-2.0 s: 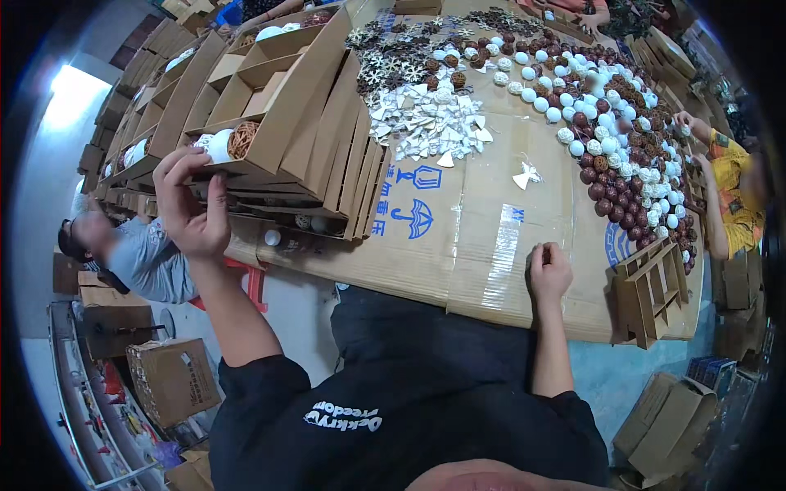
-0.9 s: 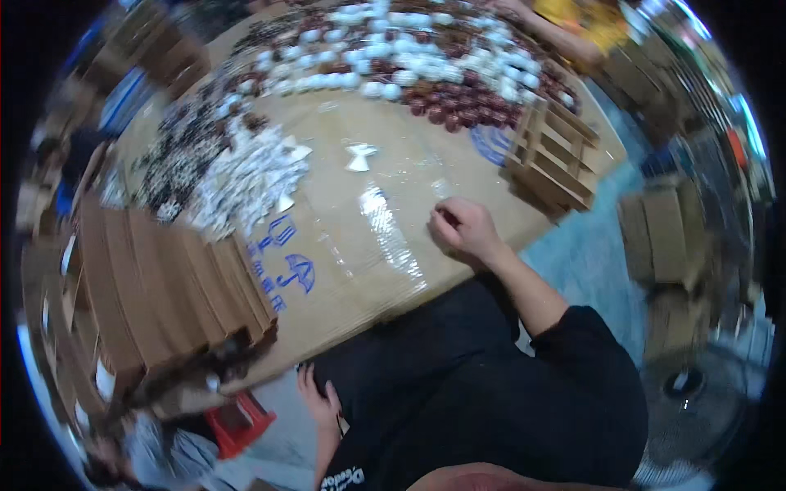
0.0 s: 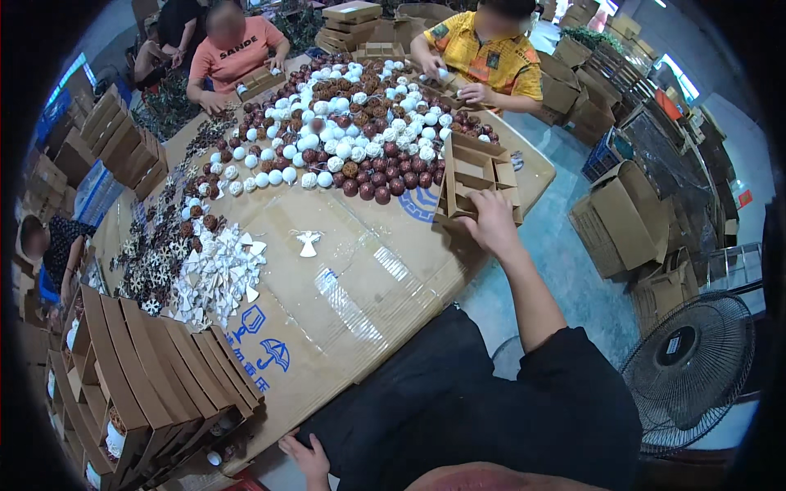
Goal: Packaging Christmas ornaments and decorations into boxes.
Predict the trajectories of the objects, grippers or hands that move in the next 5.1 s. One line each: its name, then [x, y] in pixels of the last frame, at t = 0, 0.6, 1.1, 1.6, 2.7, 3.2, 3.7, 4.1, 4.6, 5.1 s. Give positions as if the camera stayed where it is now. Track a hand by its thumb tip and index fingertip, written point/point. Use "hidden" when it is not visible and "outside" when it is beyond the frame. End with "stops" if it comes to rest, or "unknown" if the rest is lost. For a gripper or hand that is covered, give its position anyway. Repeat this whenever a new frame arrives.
divided cardboard tray: [481, 174] [481, 174] [481, 174] [481, 174] [474, 179] [354, 292] [346, 291] [345, 305] stops
dark red glitter ball: hidden hidden hidden hidden hidden hidden [384, 192] [386, 288] [393, 307] [396, 305]
left hand: [312, 436]/[295, 432] [316, 449]/[293, 442] [320, 455]/[302, 441] outside outside [368, 354]/[354, 329] [382, 326]/[377, 305] [382, 317]/[363, 309] [358, 297]/[335, 273] [359, 297]/[335, 273]
right hand: [461, 220]/[469, 193] [439, 220]/[451, 194] [433, 203]/[462, 183] unknown

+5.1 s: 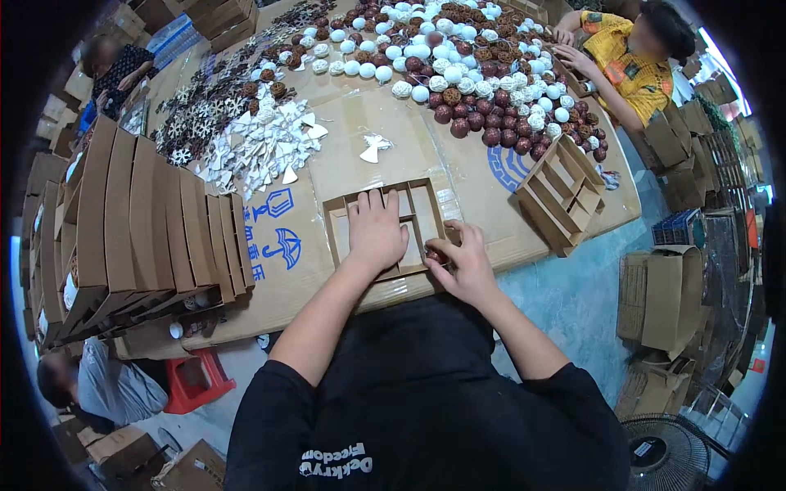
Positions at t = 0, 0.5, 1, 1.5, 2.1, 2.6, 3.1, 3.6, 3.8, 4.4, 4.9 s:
dark red glitter ball: hidden hidden hidden hidden [435, 116] [324, 239] [339, 204] [349, 194] [347, 196] [337, 202] [337, 202]
left hand: [401, 228]/[389, 192] [402, 228]/[390, 193] [405, 212]/[388, 196] [442, 121]/[445, 109] [435, 123]/[432, 102] [321, 236]/[333, 225] [340, 204]/[335, 191] [358, 203]/[346, 185] [355, 201]/[352, 190] [175, 411]/[167, 407] [163, 383]/[167, 379]
right hand: [430, 264]/[434, 242] [428, 223]/[433, 216] [461, 202]/[464, 200] [462, 203]/[464, 203] [459, 199]/[463, 201] [459, 201]/[461, 202] [464, 198]/[466, 201] [468, 196]/[471, 197] [464, 194]/[467, 192] [481, 189]/[487, 186] [475, 191]/[482, 190]

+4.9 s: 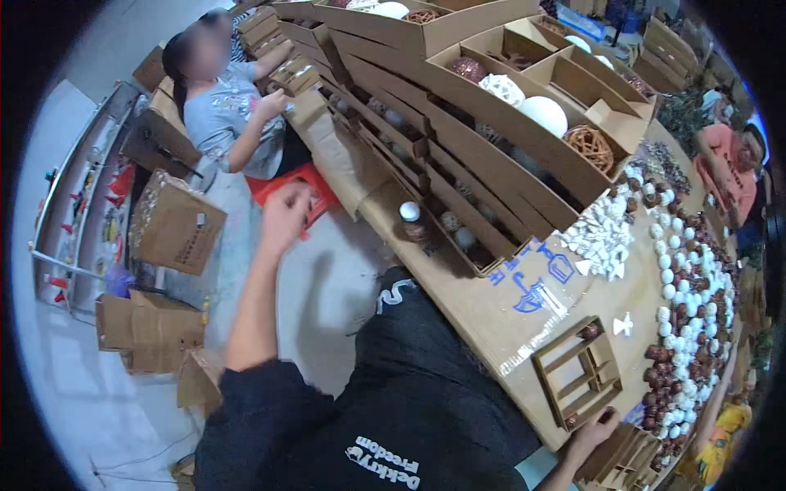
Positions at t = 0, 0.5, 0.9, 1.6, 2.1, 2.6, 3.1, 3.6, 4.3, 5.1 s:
left hand: [310, 193]/[316, 196] [274, 179]/[274, 176] [526, 317]/[526, 313] [586, 327]/[594, 320] [564, 327]/[572, 317] [546, 347]/[551, 338] [542, 346]/[551, 343] [537, 347]/[558, 331] [533, 347]/[548, 326] [585, 343]/[599, 310]
right hand: [604, 407]/[605, 410] [605, 405]/[606, 408] [603, 403]/[610, 398] [586, 401]/[600, 388] [586, 400]/[598, 387] [586, 357]/[597, 352] [564, 331]/[572, 328] [573, 335]/[578, 333] [678, 328]/[686, 333] [598, 351]/[625, 336]

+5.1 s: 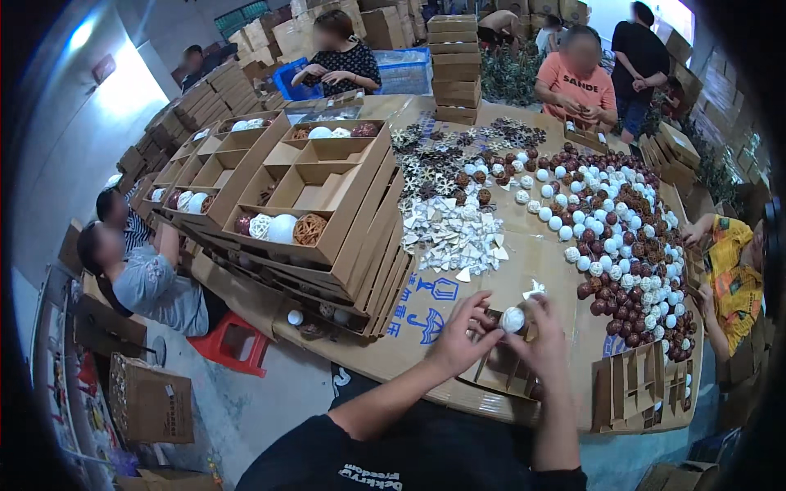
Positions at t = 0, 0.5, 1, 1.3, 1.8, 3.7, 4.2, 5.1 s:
white wicker ball: [512, 319] [472, 343] [475, 338] [492, 340] [493, 338] [487, 338] [469, 351] [473, 338]
white wicker ball: hidden [570, 331] [562, 345] [557, 360] hidden [540, 376] hidden hidden
left hand: [493, 332]/[487, 300] [467, 350]/[474, 334] [474, 348]/[474, 331] [482, 344]/[491, 329] [486, 343]/[496, 323] [483, 346]/[491, 318] [459, 355]/[468, 330] [467, 349]/[469, 321]
right hand: [512, 330]/[527, 302] [568, 341]/[572, 322] [561, 352]/[567, 339] [558, 365]/[562, 349] [555, 362]/[557, 357] [526, 385]/[544, 365] [519, 410]/[532, 368] [515, 400]/[536, 361]

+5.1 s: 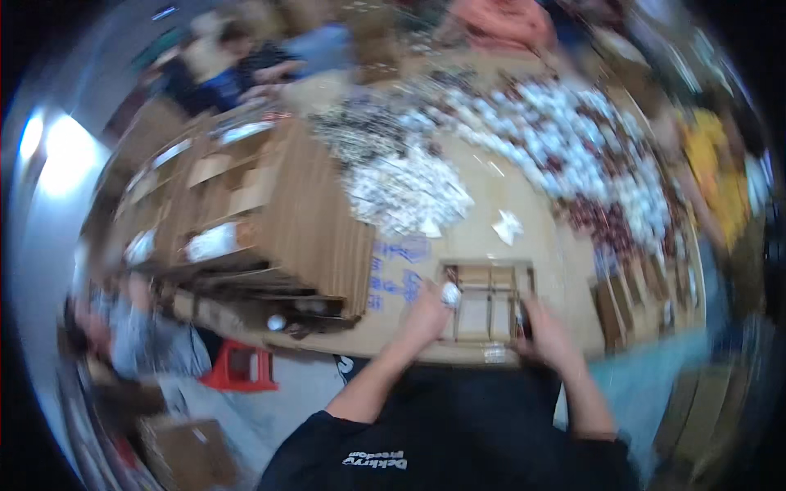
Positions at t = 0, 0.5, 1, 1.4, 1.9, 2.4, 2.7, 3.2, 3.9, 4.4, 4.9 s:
smooth white ball: hidden hidden hidden hidden hidden hidden [545, 163] [593, 169] [485, 226] [438, 305] [435, 302]
white angel ornament: [507, 226] [507, 226] [507, 226] [479, 213] [471, 197] stops
left hand: [449, 306]/[442, 278] [427, 307]/[419, 285] [429, 310]/[424, 290] [430, 309]/[425, 291] [422, 308]/[417, 293] [416, 307]/[412, 293] [414, 308]/[410, 294] [428, 310]/[423, 296] [420, 305]/[419, 293] [436, 312]/[433, 303] [436, 312]/[431, 309]
right hand: [514, 343]/[522, 297] [516, 331]/[526, 305] [515, 265]/[522, 254] [487, 185]/[492, 183] [539, 181]/[542, 178] [537, 178]/[540, 174] [537, 171]/[552, 165] [584, 151]/[578, 159] [493, 236]/[507, 226] [444, 312]/[455, 292] [443, 310]/[451, 286]

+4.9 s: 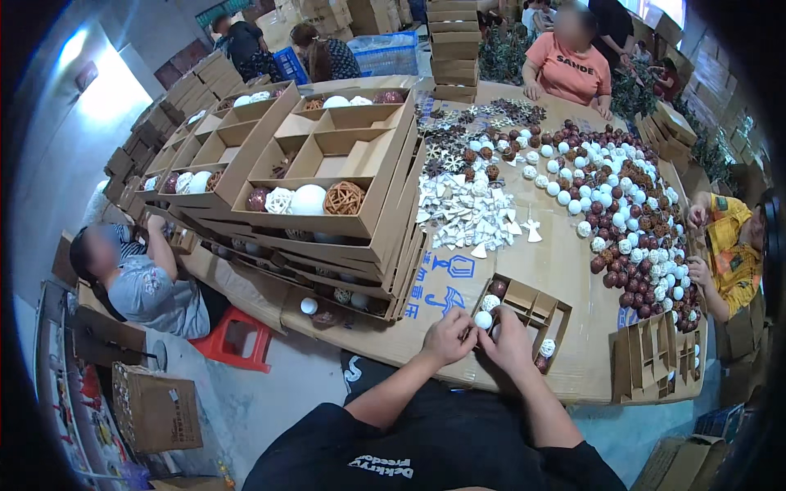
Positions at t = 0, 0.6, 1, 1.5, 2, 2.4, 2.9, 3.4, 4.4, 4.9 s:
smooth white ball: hidden [568, 323] [557, 334] [555, 331] stops
left hand: [476, 329]/[472, 325] [479, 331]/[473, 329] [477, 332]/[474, 328] [477, 332]/[474, 327] [474, 332]/[473, 325] [470, 332]/[471, 319] [467, 330]/[461, 302] [464, 323]/[462, 296] [461, 315]/[463, 302] [468, 326]/[469, 303]
right hand: [484, 329]/[498, 308] [560, 326]/[577, 314] [555, 337]/[570, 316] [562, 332]/[572, 321] [548, 335]/[563, 322] [548, 333]/[557, 323] [555, 333]/[564, 317] [553, 330]/[560, 319] [551, 331]/[554, 320] [560, 331]/[567, 314]

